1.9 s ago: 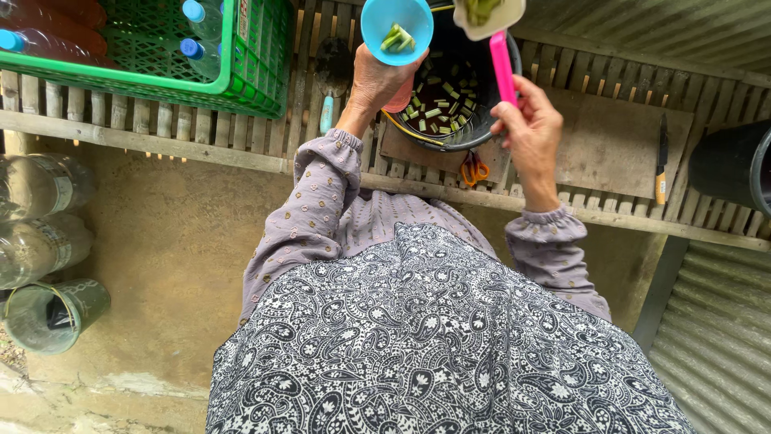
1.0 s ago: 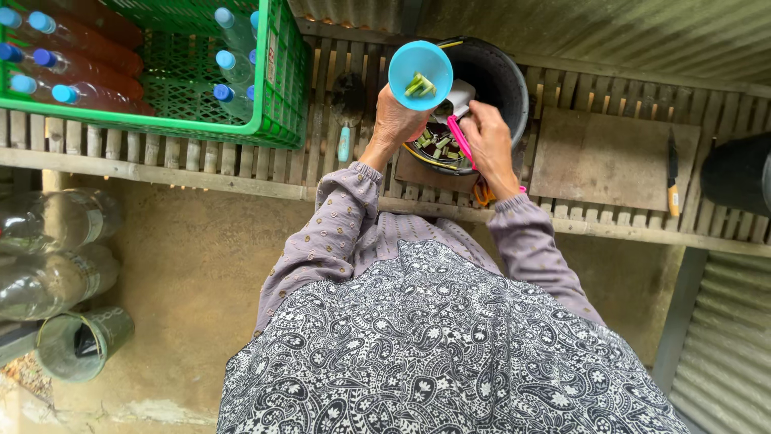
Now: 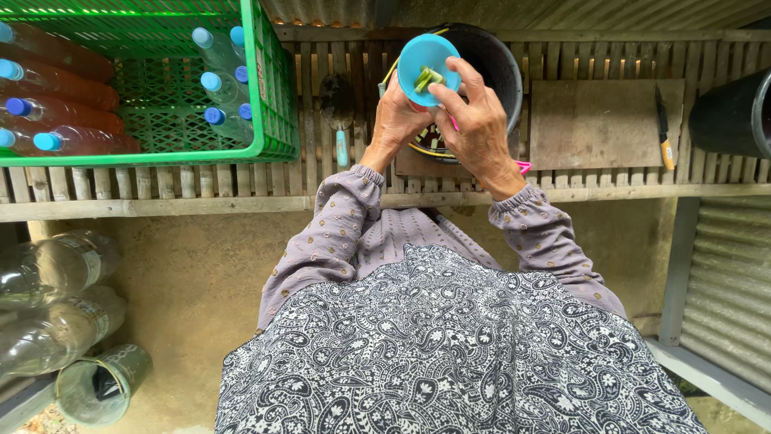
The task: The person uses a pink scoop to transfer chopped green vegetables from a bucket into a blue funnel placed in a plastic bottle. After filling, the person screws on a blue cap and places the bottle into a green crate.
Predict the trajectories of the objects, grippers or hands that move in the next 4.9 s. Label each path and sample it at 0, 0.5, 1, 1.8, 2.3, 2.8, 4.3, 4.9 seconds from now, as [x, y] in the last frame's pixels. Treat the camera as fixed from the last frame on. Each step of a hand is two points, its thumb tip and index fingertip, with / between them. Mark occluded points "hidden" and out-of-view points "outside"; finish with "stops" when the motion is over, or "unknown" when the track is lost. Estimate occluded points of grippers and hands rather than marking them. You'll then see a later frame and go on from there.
blue funnel: [429, 69] [464, 58] [471, 97] [431, 136] [505, 107] [549, 158] [516, 121] hidden
plastic bottle of reddish liquid: [416, 108] [420, 99] [414, 106] [424, 113] [437, 118] [420, 99] [395, 102] [417, 125]
dark blue bottle cap: hidden hidden hidden hidden hidden hidden [538, 84] [429, 115]
left hand: [443, 104]/[426, 72] [442, 108]/[425, 71] [435, 118]/[422, 80] [446, 125]/[434, 90] [451, 125]/[440, 89] [423, 97]/[406, 61] [400, 108]/[373, 77] [435, 134]/[419, 99]
right hand: [435, 111]/[438, 91] [460, 102]/[468, 90] [474, 114]/[475, 113] [437, 134]/[434, 137] [506, 123]/[502, 123] [552, 168]/[558, 163] [533, 84]/[541, 75] [428, 128]/[419, 101]

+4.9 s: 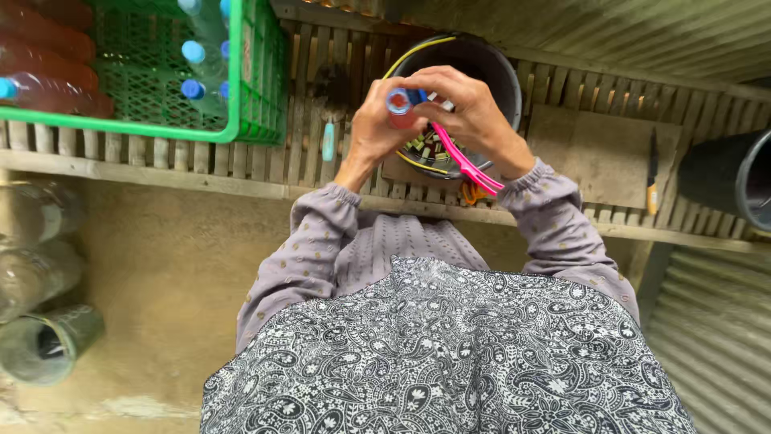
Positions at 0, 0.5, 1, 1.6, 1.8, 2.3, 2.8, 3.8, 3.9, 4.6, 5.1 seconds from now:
plastic bottle of reddish liquid: [404, 110] [388, 119] [385, 116] [372, 115] [376, 114] [374, 110] [374, 112] [369, 113] [368, 116] [174, 249] outside
dark blue bottle cap: [417, 95] [367, 119] [360, 123] [359, 109] [364, 104] [352, 106] [351, 106] [350, 106] [344, 114] [88, 269] outside
left hand: [422, 120]/[405, 82] [423, 121]/[399, 79] [410, 111]/[396, 77] [416, 124]/[377, 81] [415, 118]/[387, 85] [414, 116]/[385, 84] [412, 120]/[386, 83] [403, 120]/[380, 94] [402, 123]/[375, 96] [284, 227]/[261, 192] [139, 223]/[97, 190]
right hand: [415, 109]/[406, 80] [401, 110]/[386, 93] [404, 109]/[381, 96] [387, 105]/[386, 80] [382, 97]/[394, 76] [387, 101]/[377, 77] [388, 106]/[378, 73] [377, 106]/[376, 77] [378, 111]/[369, 79] [227, 219]/[206, 194] [36, 233]/outside

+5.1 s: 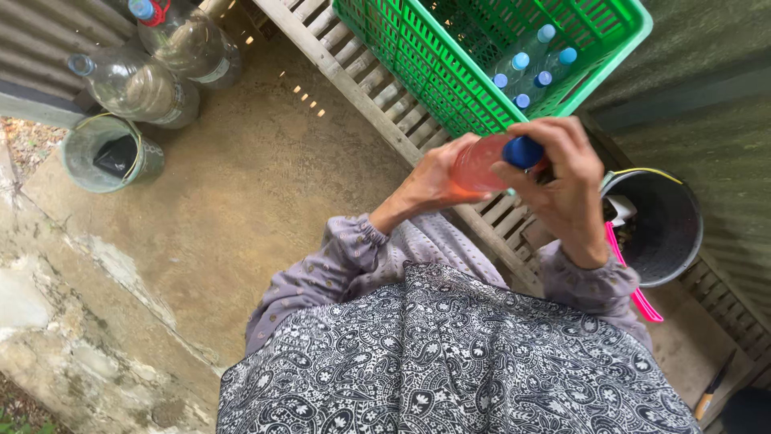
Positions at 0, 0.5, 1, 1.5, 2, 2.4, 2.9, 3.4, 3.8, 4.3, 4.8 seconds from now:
plastic bottle of reddish liquid: [485, 164] outside outside outside outside outside outside stops
dark blue bottle cap: [523, 151] outside outside outside outside outside outside stops
empty clear plastic bottle: [498, 89] [498, 89] [498, 89] [498, 89] [498, 89] [498, 89] [498, 89] [498, 89] [498, 89] [498, 89] [451, 134]
dark blue bottle cap: [500, 81] [500, 81] [500, 81] [500, 81] [500, 81] [500, 81] [500, 81] [500, 81] [500, 81] [500, 81] [513, 104]
left hand: [490, 195]/[486, 142] [482, 34]/outside outside outside outside outside outside outside outside/[438, 5] [484, 105]/[488, 103] [451, 134]/[460, 125]
right hand: [495, 166]/[516, 128] outside outside outside outside outside outside outside outside [506, 121]/[508, 116] [469, 140]/[472, 131]

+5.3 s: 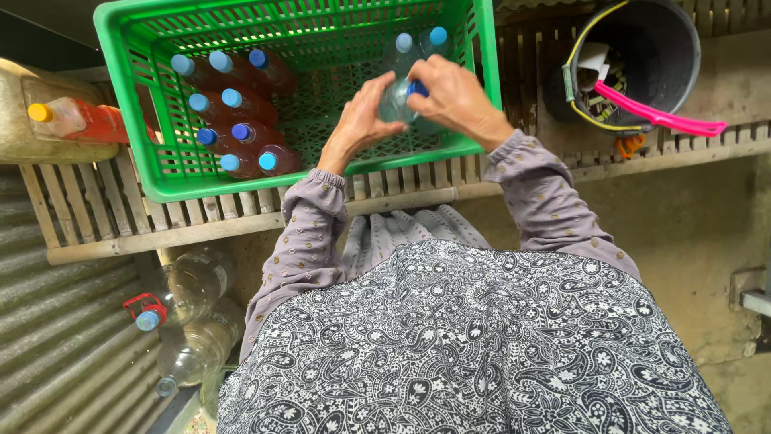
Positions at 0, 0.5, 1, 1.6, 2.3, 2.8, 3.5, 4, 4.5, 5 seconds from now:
blue funnel: hidden hidden hidden hidden [581, 106] [581, 106] [581, 106] [581, 106] [581, 106] [603, 96]
empty clear plastic bottle: [399, 101] [525, 106] [521, 194] [519, 218] [546, 161] [569, 138] [570, 120] [554, 131] [556, 133] [558, 139]
dark blue bottle cap: [417, 89] [589, 115] [586, 208] [571, 212] [606, 146] [631, 118] [661, 81] [616, 68] [617, 62] [618, 54]
left hand: [404, 130]/[391, 73] [553, 137]/[541, 55] [540, 218]/[560, 164] [539, 253]/[552, 199] [587, 183]/[587, 133] [619, 154]/[622, 96] [630, 132]/[609, 80] [615, 105]/[581, 81] [614, 104]/[570, 80] [614, 109]/[582, 89]
right hand: [412, 96]/[417, 81] [576, 122]/[595, 98] [580, 203]/[604, 193] [572, 210]/[586, 197] [614, 147]/[621, 132] [654, 97]/[648, 90] [687, 79]/[665, 71] [616, 66]/[628, 53] [607, 66]/[613, 57] [622, 91]/[626, 82]

